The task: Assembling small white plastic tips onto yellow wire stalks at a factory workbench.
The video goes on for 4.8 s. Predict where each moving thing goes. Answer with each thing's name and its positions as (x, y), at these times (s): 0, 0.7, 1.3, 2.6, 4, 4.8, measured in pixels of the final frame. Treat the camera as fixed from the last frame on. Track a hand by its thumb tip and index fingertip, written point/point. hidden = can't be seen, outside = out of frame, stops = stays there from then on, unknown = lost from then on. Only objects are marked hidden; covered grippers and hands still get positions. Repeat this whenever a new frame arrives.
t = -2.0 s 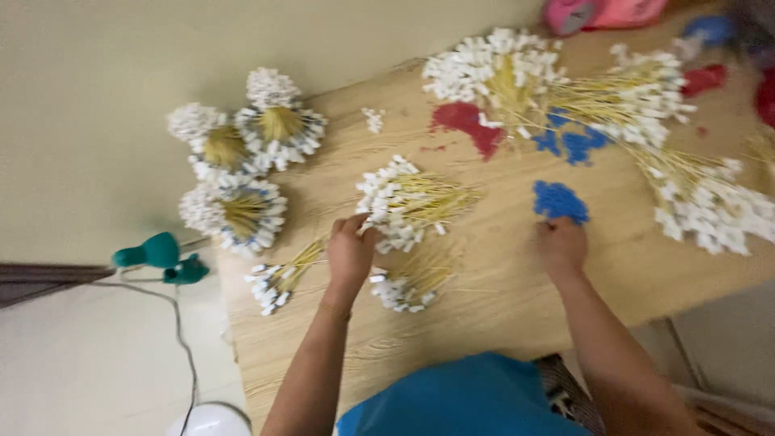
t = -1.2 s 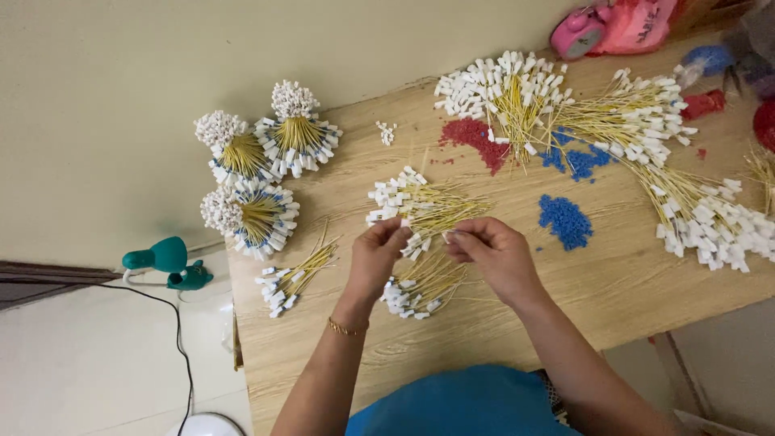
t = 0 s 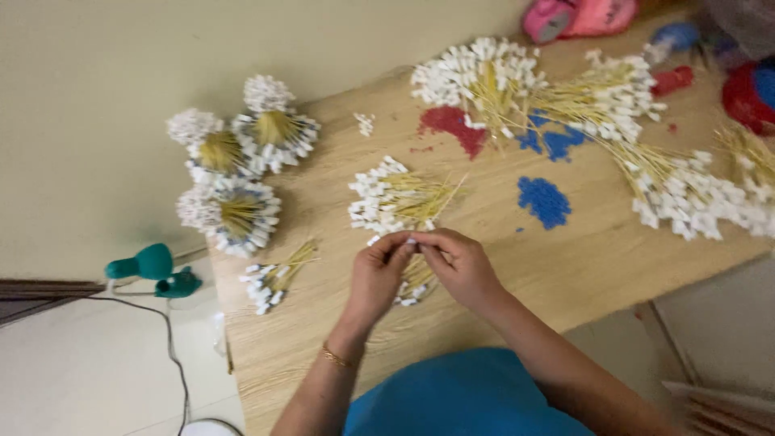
yellow wire with white tip: hidden hidden (424, 213) (442, 224) hidden hidden
left hand: (411, 245)/(414, 237) (397, 235)/(391, 226) (421, 227)/(422, 223) (433, 256)/(435, 243) (370, 225)/(366, 220) (422, 267)/(420, 249)
right hand: (423, 247)/(415, 237) (511, 226)/(517, 226) (456, 220)/(451, 214) (443, 261)/(433, 246) (503, 227)/(500, 221) (438, 256)/(434, 245)

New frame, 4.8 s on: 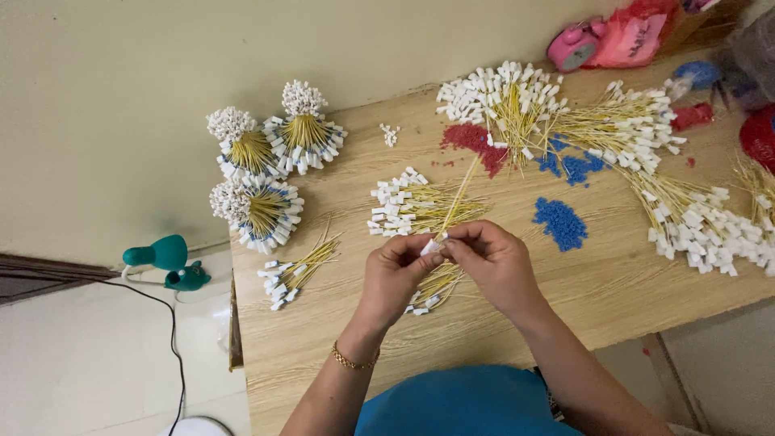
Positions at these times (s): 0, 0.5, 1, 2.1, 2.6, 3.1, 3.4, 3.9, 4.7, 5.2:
yellow wire with white tip: (452, 208) (450, 218) (427, 244) hidden hidden hidden hidden hidden hidden hidden
yellow wire with white tip: hidden hidden hidden hidden (433, 194) (454, 216) (451, 216) (449, 217) (421, 269) hidden
left hand: (437, 256)/(436, 240) (447, 266)/(441, 249) (422, 261)/(421, 253) (381, 222)/(376, 219) (429, 239)/(425, 229) (441, 260)/(439, 244) (438, 254)/(439, 241) (431, 248)/(436, 238) (397, 281)/(394, 271) (366, 245)/(364, 233)
right hand: (453, 246)/(450, 236) (450, 256)/(442, 245) (444, 263)/(430, 250) (499, 231)/(495, 227) (445, 230)/(439, 223) (448, 247)/(443, 239) (446, 256)/(439, 241) (441, 246)/(438, 236) (523, 237)/(529, 233) (524, 224)/(537, 231)

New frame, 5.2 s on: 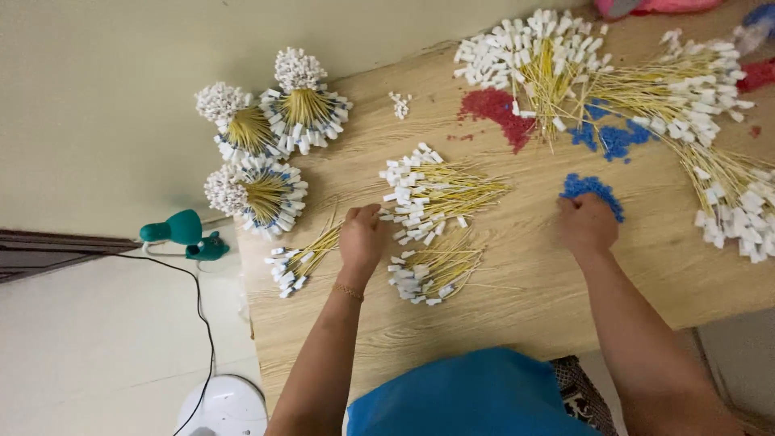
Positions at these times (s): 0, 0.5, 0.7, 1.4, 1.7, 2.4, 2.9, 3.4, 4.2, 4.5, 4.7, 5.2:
yellow wire with white tip: hidden hidden hidden (463, 209) (481, 209) (477, 212) (436, 250) hidden hidden hidden hidden hidden
yellow wire with white tip: hidden hidden hidden hidden hidden hidden hidden hidden (452, 191) (492, 190) (496, 211) (495, 212)
left hand: (380, 222)/(377, 208) (377, 214)/(385, 202) (377, 214)/(383, 204) (440, 245)/(456, 233) (456, 263)/(468, 246) (448, 255)/(459, 239) (404, 266)/(408, 257) (414, 214)/(412, 206) (438, 201)/(433, 193) (466, 242)/(471, 229) (470, 262)/(474, 249) (461, 258)/(467, 246)
right hand: (561, 199)/(575, 207) (559, 216)/(565, 215) (566, 217)/(572, 211) (466, 241)/(460, 229) (474, 253)/(469, 236) (459, 263)/(452, 245) (551, 207)/(559, 207) (542, 205)/(551, 209) (497, 232)/(489, 220) (488, 238)/(485, 227) (483, 251)/(480, 242) (474, 263)/(470, 248)

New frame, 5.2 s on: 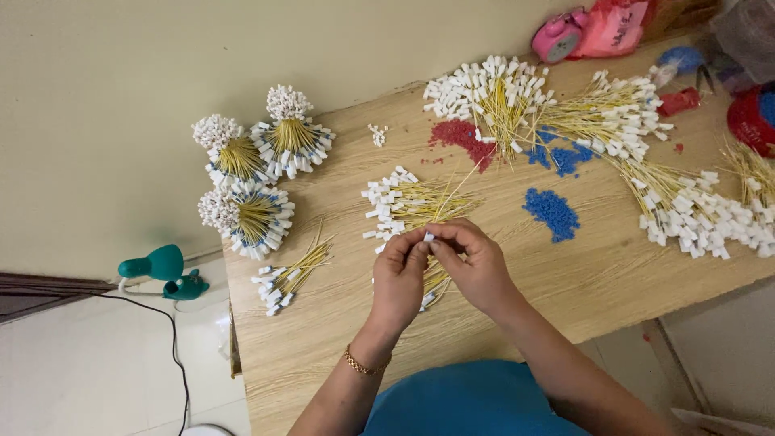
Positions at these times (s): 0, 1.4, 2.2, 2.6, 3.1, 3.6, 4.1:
yellow wire with white tip: hidden hidden hidden hidden (429, 209) (431, 215) (408, 265)
left hand: (425, 245)/(429, 236) (384, 258)/(382, 251) (379, 246)/(375, 244) (381, 245)/(377, 239) (425, 258)/(425, 245) (429, 259)/(430, 246) (388, 277)/(385, 270)
right hand: (434, 245)/(430, 232) (523, 213)/(529, 211) (500, 225)/(504, 217) (458, 232)/(457, 228) (430, 248)/(428, 242) (439, 256)/(426, 241) (498, 227)/(507, 223)

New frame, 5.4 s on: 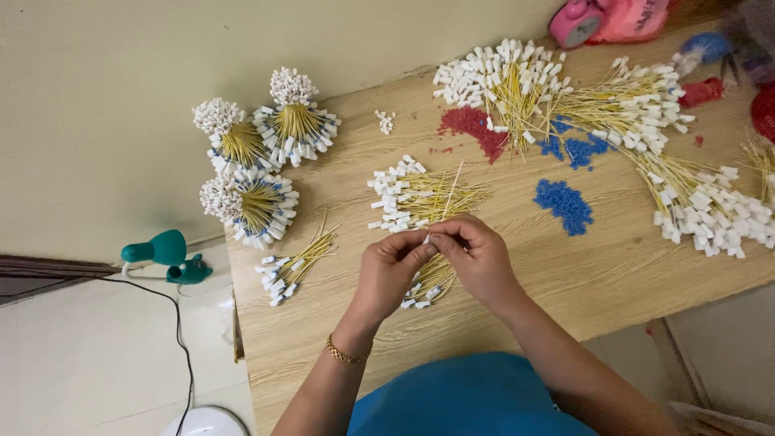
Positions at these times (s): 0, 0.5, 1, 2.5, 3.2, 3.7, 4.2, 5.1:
yellow wire with white tip: (446, 205) (447, 213) (423, 262) hidden hidden hidden hidden hidden
left hand: (430, 248)/(432, 238) (429, 243)/(436, 232) (402, 276)/(400, 266) (420, 230)/(414, 227) (433, 245)/(438, 231) (442, 255)/(445, 240) (433, 245)/(437, 233) (398, 239)/(395, 236)
right hand: (434, 240)/(434, 234) (442, 248)/(431, 236) (520, 209)/(525, 206) (475, 230)/(469, 225) (460, 241)/(461, 235) (451, 244)/(454, 237) (442, 246)/(438, 237) (497, 219)/(505, 220)

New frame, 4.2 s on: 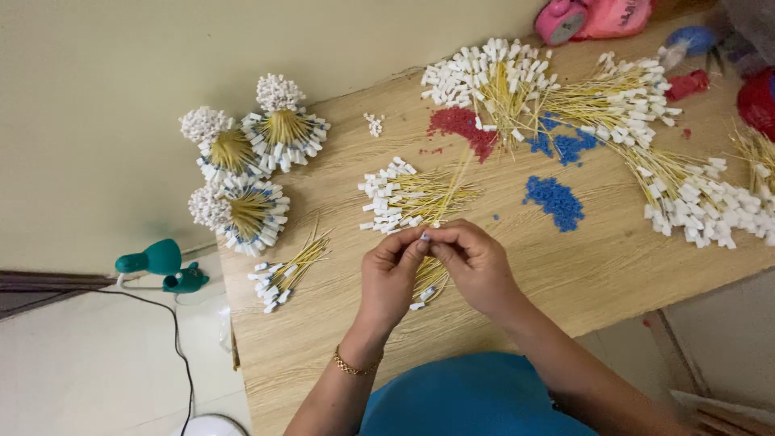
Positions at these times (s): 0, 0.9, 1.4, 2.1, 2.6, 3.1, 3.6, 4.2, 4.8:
yellow wire with white tip: hidden hidden hidden (452, 187) (458, 212) (453, 215) hidden hidden hidden
left hand: (423, 246)/(427, 233) (390, 239)/(387, 236) (418, 224)/(412, 218) (433, 224)/(431, 216) (435, 258)/(436, 244) (429, 250)/(433, 240) (395, 274)/(391, 261) (410, 218)/(403, 213) (414, 247)/(415, 238)
right hand: (432, 247)/(427, 238) (489, 217)/(497, 218) (472, 226)/(472, 221) (452, 227)/(450, 219) (445, 248)/(437, 239) (443, 256)/(434, 241) (515, 201)/(523, 206) (480, 222)/(483, 221) (433, 233)/(429, 225)

